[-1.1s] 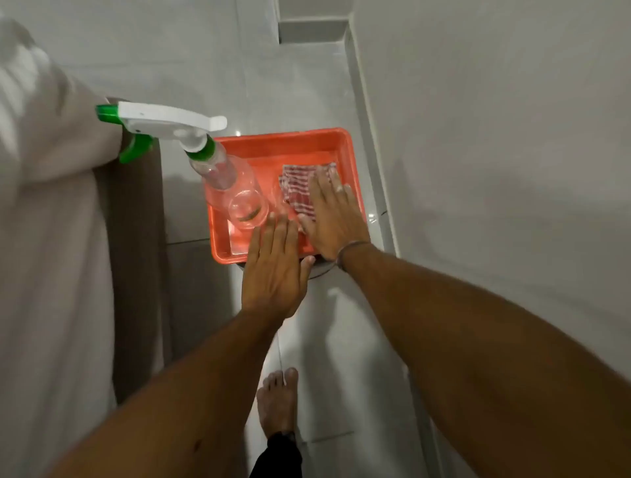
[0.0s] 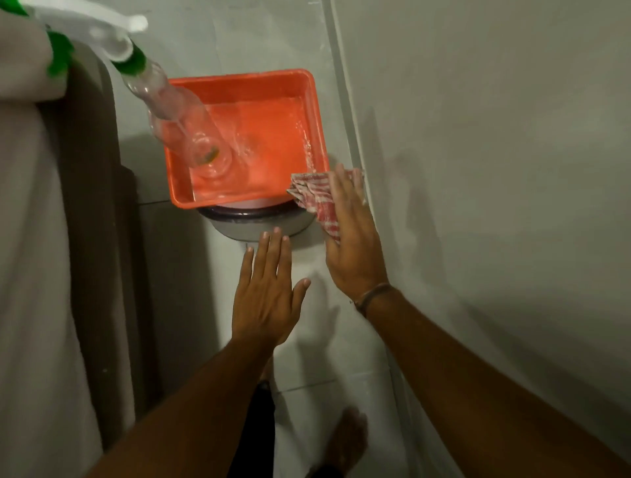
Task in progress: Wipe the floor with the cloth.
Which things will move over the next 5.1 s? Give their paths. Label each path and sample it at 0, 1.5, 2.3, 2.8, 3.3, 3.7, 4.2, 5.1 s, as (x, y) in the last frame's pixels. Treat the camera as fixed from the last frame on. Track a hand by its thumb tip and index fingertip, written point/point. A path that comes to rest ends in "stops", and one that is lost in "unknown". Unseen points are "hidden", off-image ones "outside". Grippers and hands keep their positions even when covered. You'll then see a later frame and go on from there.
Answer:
red and white checked cloth: (325, 199) (353, 264) (371, 359) (359, 300) (360, 300) (364, 324) (357, 293) (352, 269)
left hand: (307, 279)/(282, 241) (307, 312)/(297, 287) stops
right hand: (328, 226)/(341, 186) (344, 277)/(358, 257) (363, 371)/(376, 352) (351, 305)/(363, 286) (354, 314)/(366, 295) (355, 336)/(367, 315) (353, 313)/(364, 293) (347, 283)/(358, 262)

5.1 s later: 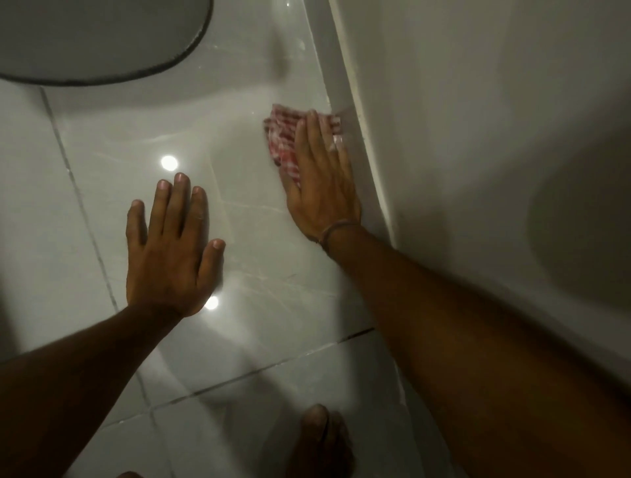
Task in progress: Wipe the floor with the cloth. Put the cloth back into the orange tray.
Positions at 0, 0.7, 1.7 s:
red and white checked cloth: (299, 139) (382, 351) outside
left hand: (213, 238)/(189, 189) (145, 416)/(111, 295) unknown
right hand: (290, 170)/(310, 126) (381, 370)/(377, 322) unknown

